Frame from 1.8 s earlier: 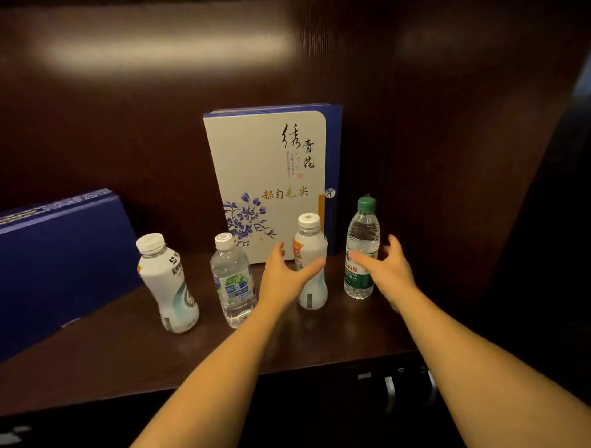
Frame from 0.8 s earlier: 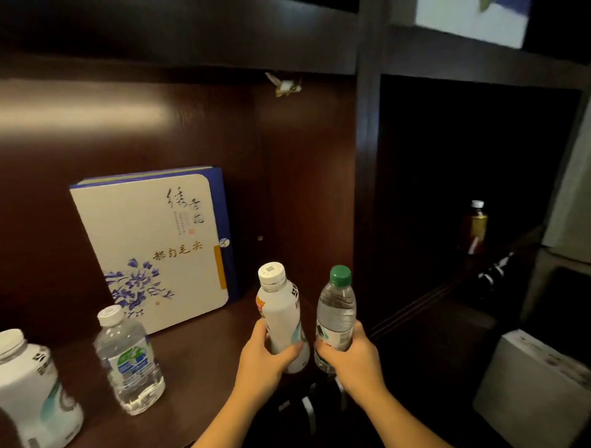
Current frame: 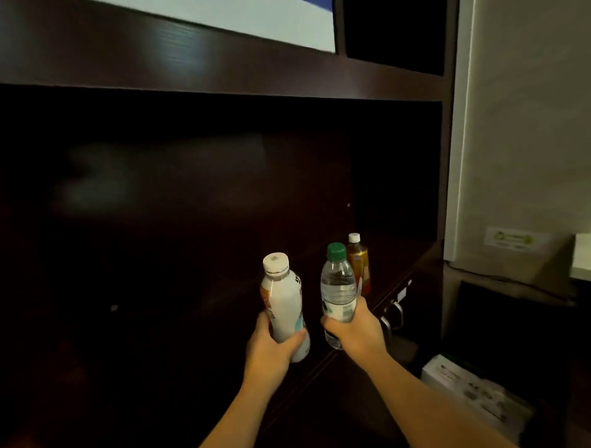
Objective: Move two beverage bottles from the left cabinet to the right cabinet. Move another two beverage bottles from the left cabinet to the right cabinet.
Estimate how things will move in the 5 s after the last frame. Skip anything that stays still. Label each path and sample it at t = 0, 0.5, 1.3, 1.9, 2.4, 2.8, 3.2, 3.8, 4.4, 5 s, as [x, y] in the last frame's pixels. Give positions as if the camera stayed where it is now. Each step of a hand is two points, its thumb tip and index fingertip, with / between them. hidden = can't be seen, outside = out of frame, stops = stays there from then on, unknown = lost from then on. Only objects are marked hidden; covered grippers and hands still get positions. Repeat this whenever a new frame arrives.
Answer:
white drink bottle: [284, 308] [292, 300] [292, 291] [292, 297] stops
green-capped water bottle: [338, 295] [329, 278] [325, 274] stops
white drink bottle: hidden hidden hidden hidden hidden hidden outside hidden outside [201, 348]
clear bottle with blue label: outside outside outside outside outside outside outside outside outside [264, 319]
left hand: [306, 332]/[282, 309] [313, 314]/[290, 300] [309, 313]/[275, 294] outside unknown
right hand: [322, 320]/[339, 299] [319, 296]/[333, 282] [318, 296]/[337, 276] outside/[41, 379] unknown

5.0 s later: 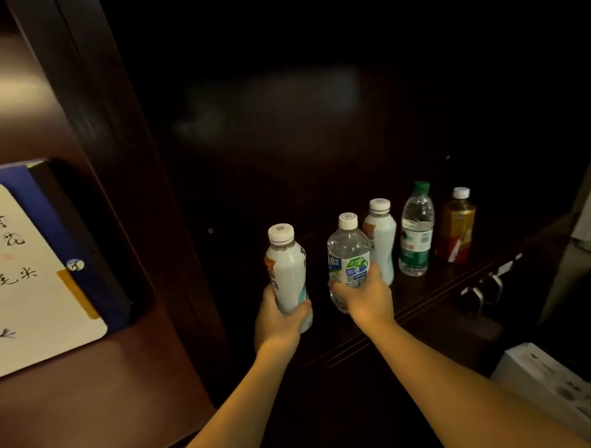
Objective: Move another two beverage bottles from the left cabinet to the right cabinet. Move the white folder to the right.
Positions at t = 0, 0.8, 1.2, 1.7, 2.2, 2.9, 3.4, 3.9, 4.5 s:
white drink bottle: [288, 277] [281, 273] [269, 280] [269, 280] hidden hidden hidden hidden hidden
clear bottle with blue label: [349, 262] [336, 264] stops
white floral folder box: [42, 268] [42, 268] [42, 268] [42, 268] [42, 268] [7, 258] outside outside outside
left hand: [309, 301]/[282, 281] [307, 307]/[271, 288] [299, 329]/[269, 290] outside outside [4, 361]/outside outside outside outside
right hand: [330, 282]/[353, 268] [322, 289]/[344, 267] [288, 288]/[310, 258] [27, 371]/[103, 317] outside/[36, 311] [85, 326]/[107, 296] [76, 355]/[89, 325] [45, 436]/[77, 388] outside/[65, 408]

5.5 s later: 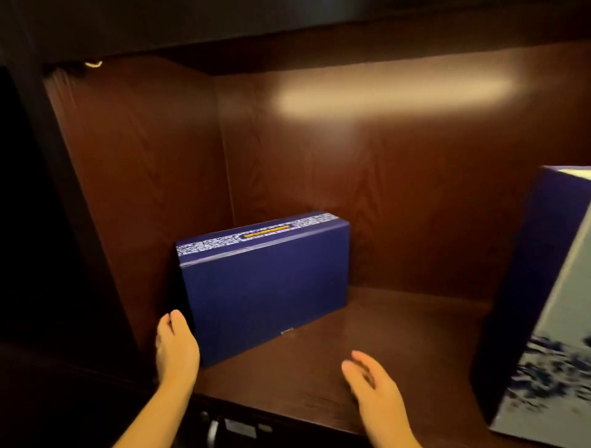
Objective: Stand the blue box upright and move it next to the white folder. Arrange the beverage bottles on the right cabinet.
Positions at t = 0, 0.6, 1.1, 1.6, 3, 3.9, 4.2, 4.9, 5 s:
blue gift box: [265, 286] [276, 287] [287, 291] [373, 330] [297, 313] [327, 310] [312, 315] [312, 315] hidden
left hand: [172, 314]/[168, 316] [194, 313]/[180, 303] [179, 307]/[185, 301] [271, 265]/[277, 270] [251, 332]/[244, 312] [285, 334]/[273, 313] [320, 348]/[277, 326] unknown
right hand: [341, 372]/[348, 357] [183, 347]/[238, 301] [216, 372]/[237, 350] [429, 419]/[422, 393] [452, 395]/[460, 390] [495, 398]/[507, 428] outside unknown

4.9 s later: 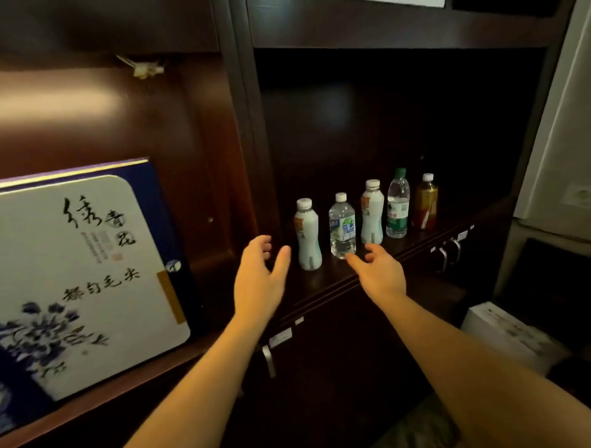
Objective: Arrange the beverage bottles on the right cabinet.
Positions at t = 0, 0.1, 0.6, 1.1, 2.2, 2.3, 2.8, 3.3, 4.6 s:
left hand: [287, 247]/[270, 234] [307, 244]/[288, 231] [321, 240]/[292, 237] [321, 241]/[293, 238] [317, 253]/[302, 241] [316, 253]/[301, 241] [318, 252]/[301, 239] [319, 252]/[302, 239] [319, 253]/[300, 244]
right hand: [348, 251]/[365, 244] [355, 248]/[372, 239] [358, 237]/[372, 230] [339, 247]/[343, 233] [340, 251]/[343, 235] [343, 250]/[342, 233] [339, 248]/[342, 222] [337, 251]/[351, 222] [376, 230]/[388, 223]

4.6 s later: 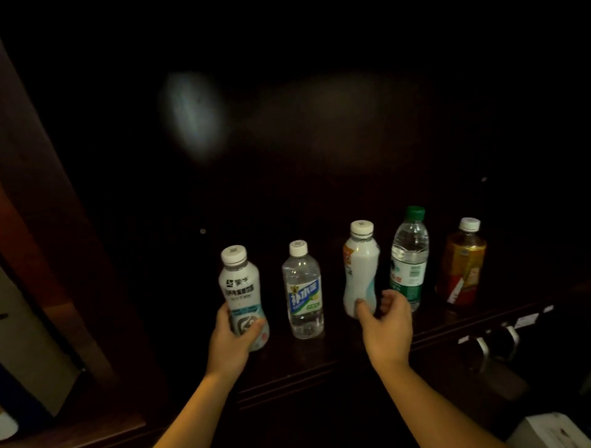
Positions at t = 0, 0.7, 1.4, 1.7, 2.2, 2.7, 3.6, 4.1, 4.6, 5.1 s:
white drink bottle: [360, 269] [359, 270] [357, 271] [357, 271] [357, 271] [357, 271] [357, 271] [349, 273] [337, 278] [336, 279]
white drink bottle: [243, 297] [240, 299] [238, 299] [237, 298] [242, 298] [242, 298] [242, 298] [249, 295] [270, 296] [268, 295]
left hand: [260, 322]/[240, 301] [261, 323]/[241, 303] [259, 322]/[238, 303] [262, 324]/[239, 300] [416, 325]/[415, 304] [425, 298]/[386, 276] [327, 354]/[306, 335] [266, 327]/[251, 311] [286, 328]/[271, 308] [284, 330]/[268, 312]
right hand: [357, 301]/[382, 291] [339, 296]/[368, 279] [386, 289]/[428, 286] [388, 292]/[411, 278] [397, 297]/[413, 268] [446, 287]/[475, 269] [364, 314]/[386, 284] [337, 308]/[348, 289] [326, 315]/[337, 289] [395, 298]/[417, 279]

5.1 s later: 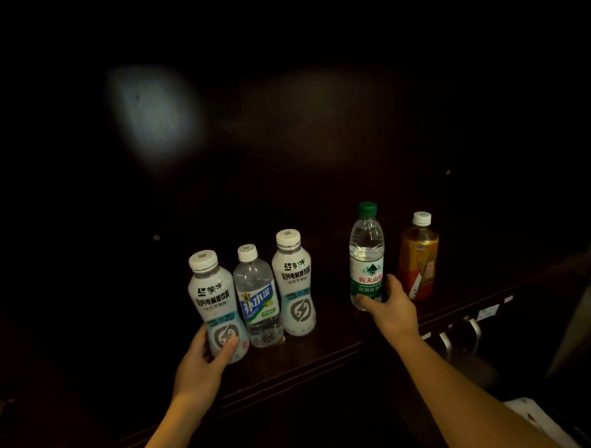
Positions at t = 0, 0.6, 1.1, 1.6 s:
green-capped water bottle: [367, 257] [329, 268] stops
amber tea bottle: [418, 256] [418, 256] [418, 256] [384, 266]
right hand: [355, 298]/[377, 278] [318, 315]/[340, 286] [412, 285]/[455, 258] [370, 300]/[392, 274]

